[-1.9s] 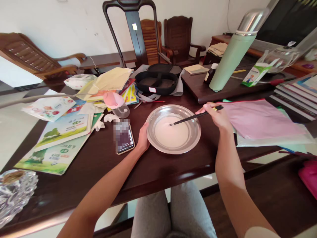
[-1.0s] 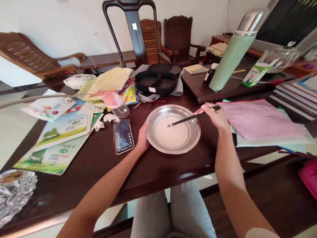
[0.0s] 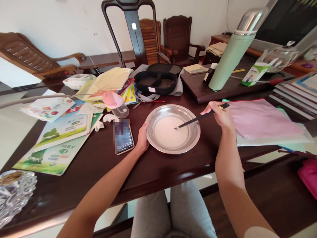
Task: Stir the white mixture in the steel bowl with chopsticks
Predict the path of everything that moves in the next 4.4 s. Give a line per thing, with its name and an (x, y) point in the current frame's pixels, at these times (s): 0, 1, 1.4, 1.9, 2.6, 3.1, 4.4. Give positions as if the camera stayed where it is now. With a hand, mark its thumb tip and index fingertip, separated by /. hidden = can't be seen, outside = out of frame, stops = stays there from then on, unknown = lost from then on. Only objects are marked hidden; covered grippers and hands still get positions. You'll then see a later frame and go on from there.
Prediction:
pair of black chopsticks: (202, 117) (202, 119) (201, 117) (202, 117) (191, 117) stops
right hand: (207, 102)/(206, 113) (207, 102)/(206, 115) (208, 102)/(206, 114) (208, 101)/(206, 113) (198, 107)/(197, 115) stops

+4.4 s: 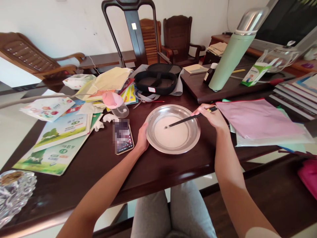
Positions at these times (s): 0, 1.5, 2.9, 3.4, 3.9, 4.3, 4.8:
pair of black chopsticks: (191, 118) (201, 116) (200, 119) (193, 121) (190, 119) (190, 120) (194, 116)
right hand: (197, 108)/(196, 115) (206, 102)/(205, 113) (204, 104)/(203, 115) (199, 108)/(198, 116) (196, 109)/(196, 117) (197, 109)/(196, 117) (200, 106)/(199, 114)

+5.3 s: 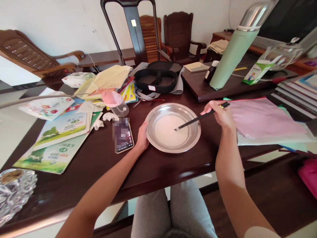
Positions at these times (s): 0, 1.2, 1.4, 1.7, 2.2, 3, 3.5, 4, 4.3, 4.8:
right hand: (207, 101)/(205, 113) (203, 102)/(202, 112) (201, 106)/(201, 115) (207, 101)/(206, 113) (205, 104)/(204, 115) (209, 100)/(207, 112) (207, 102)/(205, 113) (203, 104)/(202, 114) (207, 101)/(205, 113) (207, 102)/(205, 113)

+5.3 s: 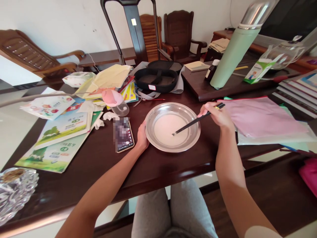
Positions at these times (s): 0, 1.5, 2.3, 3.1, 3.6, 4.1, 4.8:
pair of black chopsticks: (199, 119) (195, 114) (191, 116) (190, 118) (195, 115) (202, 116) (191, 118)
right hand: (203, 104)/(202, 115) (201, 104)/(200, 112) (198, 106)/(197, 113) (197, 107)/(197, 115) (201, 104)/(200, 113) (207, 102)/(205, 113) (197, 108)/(196, 115)

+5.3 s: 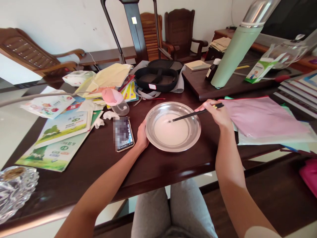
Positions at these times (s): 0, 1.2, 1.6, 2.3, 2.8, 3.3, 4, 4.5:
pair of black chopsticks: (196, 114) (192, 120) (194, 120) (202, 115) (203, 118) (199, 120) (195, 114) (198, 114)
right hand: (201, 103)/(201, 111) (197, 109)/(197, 117) (200, 108)/(200, 116) (207, 101)/(205, 112) (207, 103)/(206, 114) (203, 106)/(203, 116) (201, 104)/(200, 112) (204, 103)/(202, 112)

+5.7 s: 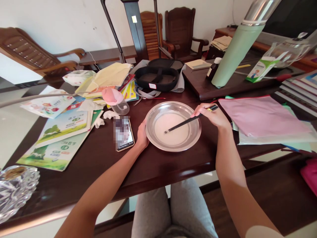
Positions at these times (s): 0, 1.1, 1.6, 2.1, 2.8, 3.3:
pair of black chopsticks: (192, 120) (201, 113) (204, 116) (204, 117) (191, 117) (192, 116)
right hand: (198, 109)/(197, 116) (207, 100)/(205, 110) (209, 100)/(207, 112) (209, 101)/(208, 113) (197, 108)/(196, 115) (198, 106)/(197, 113)

